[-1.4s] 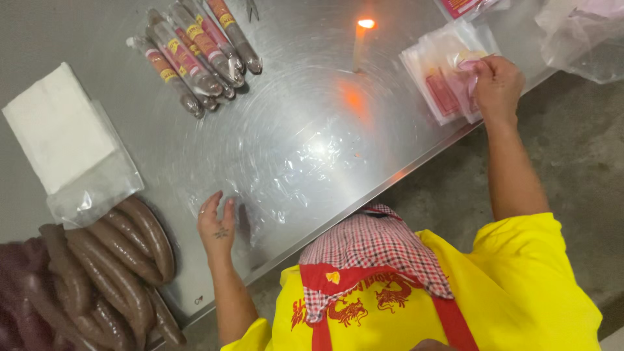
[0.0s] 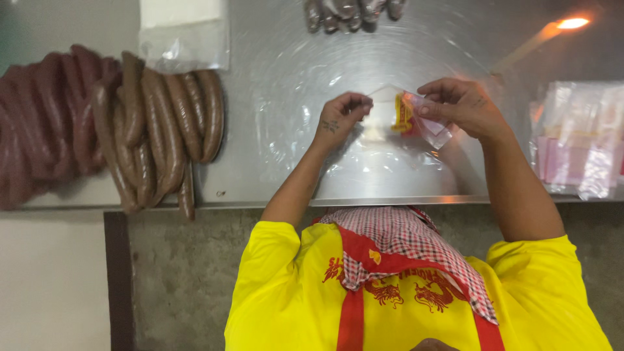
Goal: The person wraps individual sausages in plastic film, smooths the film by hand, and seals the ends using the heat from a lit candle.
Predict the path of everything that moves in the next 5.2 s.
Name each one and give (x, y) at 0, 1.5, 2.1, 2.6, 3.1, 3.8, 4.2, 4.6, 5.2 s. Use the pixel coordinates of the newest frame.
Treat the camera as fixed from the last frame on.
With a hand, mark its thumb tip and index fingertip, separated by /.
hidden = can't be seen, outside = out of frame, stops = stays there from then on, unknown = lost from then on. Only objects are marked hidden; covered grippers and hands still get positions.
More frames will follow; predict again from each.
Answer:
brown sausage: (215, 115) (215, 115) (215, 115) (238, 107) (212, 119) (323, 127) (370, 140) (354, 141) (361, 143)
pink and yellow printed label: (414, 115) (380, 113) (388, 108) (389, 111) (375, 108) (367, 110) stops
left hand: (371, 110)/(372, 104) (345, 140)/(332, 121) (236, 109)/(237, 105) (246, 120)/(228, 110) (205, 133)/(213, 114) (313, 157)/(316, 133) (360, 154)/(361, 133) (368, 151)/(368, 133) (367, 182)/(364, 137)
right hand: (427, 103)/(421, 97) (384, 137)/(385, 111) (387, 147)/(388, 116) (391, 136)/(394, 124) (367, 142)/(367, 134) (368, 142)/(384, 104) (399, 155)/(396, 131) (394, 155)/(390, 133) (438, 158)/(437, 156)

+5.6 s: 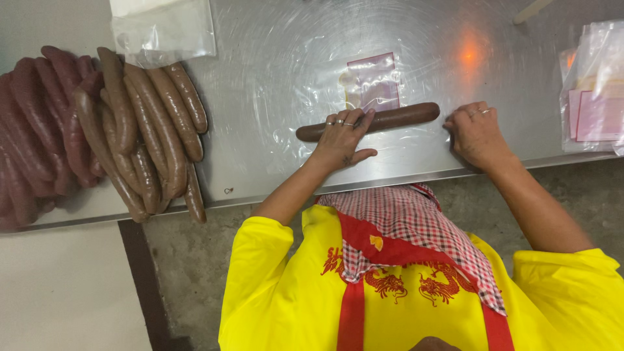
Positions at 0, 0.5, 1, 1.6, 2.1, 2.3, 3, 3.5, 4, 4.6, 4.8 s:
brown sausage: (369, 122) (370, 120) (363, 121) (364, 122) (372, 106) (370, 104) (366, 102) (365, 96) (363, 87) (357, 55) (357, 53)
pink and yellow printed label: (371, 83) (371, 83) (371, 83) (371, 83) (372, 74) (371, 73) (369, 74) (371, 71) (365, 84) (360, 55) (359, 54)
clear plastic film sheet: (365, 107) (367, 105) (358, 101) (359, 100) (369, 90) (368, 87) (365, 87) (364, 85) (362, 83) (357, 54) (357, 53)
left hand: (374, 155)/(370, 113) (368, 151)/(368, 109) (357, 138)/(359, 113) (356, 137)/(349, 123) (330, 106)/(330, 107) (357, 103)/(352, 92) (345, 109)/(338, 98) (347, 114)/(338, 94) (327, 79)/(311, 69) (309, 20)/outside (300, 11)/outside
right hand: (448, 127)/(451, 122) (453, 115)/(456, 114) (387, 123)/(387, 109) (390, 114)/(389, 114) (382, 108)/(384, 95) (380, 101)/(380, 89) (373, 107)/(388, 84) (376, 101)/(393, 76) (389, 55)/(398, 58) (371, 47)/(379, 44) (370, 40)/(376, 40)

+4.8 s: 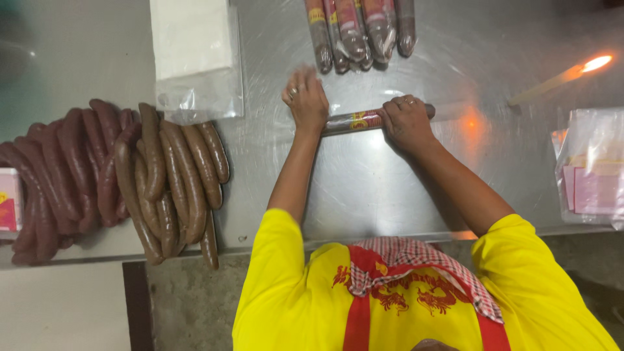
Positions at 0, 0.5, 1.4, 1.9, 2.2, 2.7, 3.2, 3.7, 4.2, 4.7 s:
brown sausage: (368, 120) (367, 102) (402, 147) (459, 147) (499, 148) (583, 95) (591, 66) (537, 135) (562, 105) (490, 154)
pink and yellow printed label: (369, 120) (366, 102) (406, 160) (455, 164) (491, 160) (575, 99) (587, 67) (527, 139) (556, 108) (485, 167)
clear plastic film sheet: (368, 120) (367, 102) (402, 147) (459, 147) (499, 148) (583, 95) (591, 66) (537, 135) (562, 105) (490, 154)
left hand: (321, 82)/(314, 68) (338, 118)/(345, 96) (350, 106)/(361, 102) (458, 142)/(453, 135) (502, 136)/(497, 126) (453, 141)/(455, 136) (442, 133)/(447, 130) (550, 139)/(534, 102) (483, 126)/(467, 132) (500, 53)/(487, 10)
right hand: (379, 112)/(385, 112) (383, 108)/(379, 94) (396, 186)/(398, 174) (445, 177)/(444, 160) (477, 170)/(479, 151) (546, 109)/(558, 104) (556, 80)/(567, 73) (512, 144)/(513, 142) (527, 123)/(536, 118) (465, 180)/(474, 170)

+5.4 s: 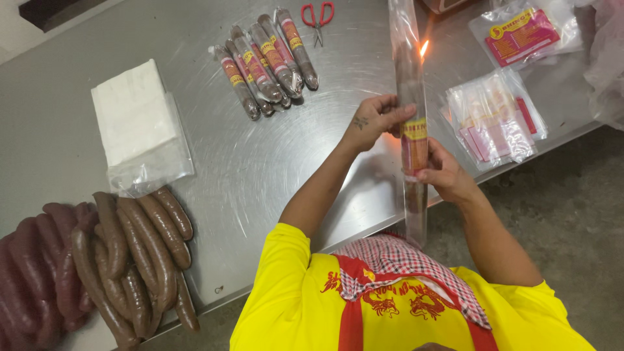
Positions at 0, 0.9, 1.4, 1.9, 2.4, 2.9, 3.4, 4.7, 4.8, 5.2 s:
brown sausage: (413, 129) (436, 58) (407, 93) (391, 128) (443, 103) (436, 98) (435, 79) (377, 158) (370, 163) (369, 190)
pink and yellow printed label: (415, 146) (437, 67) (408, 108) (371, 110) (444, 91) (436, 86) (435, 64) (384, 160) (368, 162) (362, 192)
clear plastic film sheet: (413, 129) (436, 58) (407, 93) (391, 128) (443, 103) (436, 98) (435, 79) (377, 158) (370, 163) (369, 190)
left hand: (411, 112)/(412, 113) (338, 105)/(350, 106) (336, 82)/(352, 74) (418, 171)/(450, 152) (373, 144)/(372, 137) (355, 132)/(365, 147) (339, 121)/(353, 127) (329, 142)/(331, 131) (309, 157)/(308, 148) (294, 211)/(286, 192)
right hand: (412, 170)/(411, 143) (420, 104)/(428, 90) (394, 146)/(405, 129) (422, 121)/(390, 119) (431, 125)/(434, 116) (422, 120)/(437, 100) (421, 102)/(436, 82) (416, 189)/(413, 156) (418, 187)/(422, 161) (417, 164)/(418, 172)

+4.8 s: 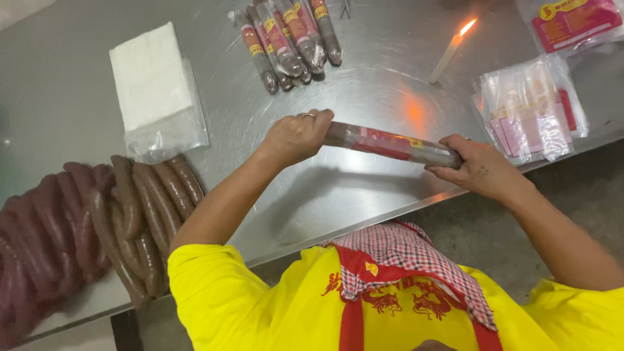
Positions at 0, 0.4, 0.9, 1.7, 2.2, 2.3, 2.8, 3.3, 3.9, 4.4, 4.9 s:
brown sausage: (390, 144) (385, 172) (379, 188) (368, 149) (374, 130) (373, 135) (444, 158) (475, 132) (471, 126) (474, 122) (478, 123)
pink and yellow printed label: (387, 143) (378, 174) (368, 191) (360, 151) (351, 134) (353, 137) (440, 145) (472, 112) (468, 103) stops
clear plastic film sheet: (390, 144) (385, 172) (379, 188) (368, 149) (374, 130) (373, 135) (446, 162) (476, 142) (472, 138) (477, 134) (481, 134)
left hand: (325, 133)/(325, 123) (305, 188)/(298, 167) (318, 203)/(309, 208) (312, 164)/(311, 167) (309, 147)/(308, 145) (308, 142)/(308, 140) (402, 62)/(402, 74) (439, 30)/(437, 25) (436, 22)/(441, 18) (435, 21)/(439, 17) (433, 21)/(438, 13)
right hand: (438, 174)/(447, 146) (440, 149)/(440, 157) (423, 160)/(428, 171) (358, 117)/(371, 95) (344, 135)/(359, 115) (350, 147)/(364, 130) (450, 165)/(429, 163) (471, 132)/(456, 129) (470, 121)/(453, 119) (487, 112)/(464, 113) (482, 120)/(457, 118)

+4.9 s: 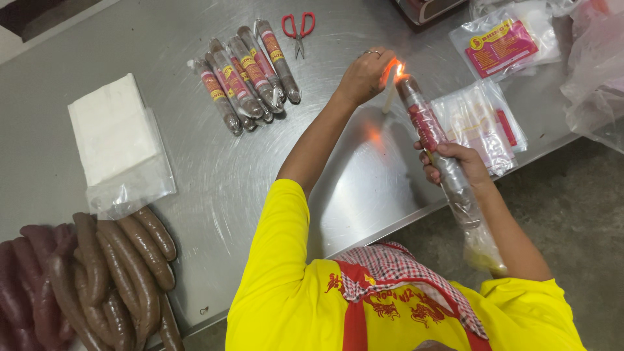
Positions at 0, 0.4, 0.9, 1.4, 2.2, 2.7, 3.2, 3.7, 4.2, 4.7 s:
brown sausage: (438, 149) (446, 147) (447, 165) (419, 175) (387, 239) (413, 253) (428, 216) (418, 192) (413, 189) (428, 184)
pink and yellow printed label: (428, 130) (435, 128) (428, 143) (433, 158) hidden hidden (430, 180) stops
clear plastic film sheet: (443, 159) (451, 155) (452, 170) (414, 181) (387, 239) (409, 253) (427, 225) (415, 192) (410, 189) (425, 181)
left hand: (386, 66)/(389, 60) (389, 65)/(390, 61) (388, 121)/(385, 118) (368, 183)/(366, 178) (382, 247)/(377, 255) (364, 267)/(397, 254) (404, 268)/(401, 283) (373, 192)/(383, 212) (365, 169)/(374, 189) (373, 143)/(369, 160)
right hand: (441, 148)/(419, 147) (462, 137)/(423, 143) (457, 147)/(421, 159) (418, 166)/(410, 170) (423, 229)/(410, 206) (435, 278)/(412, 267) (399, 222)/(398, 196) (388, 228)/(385, 200) (385, 206)/(396, 183) (397, 210)/(408, 178)

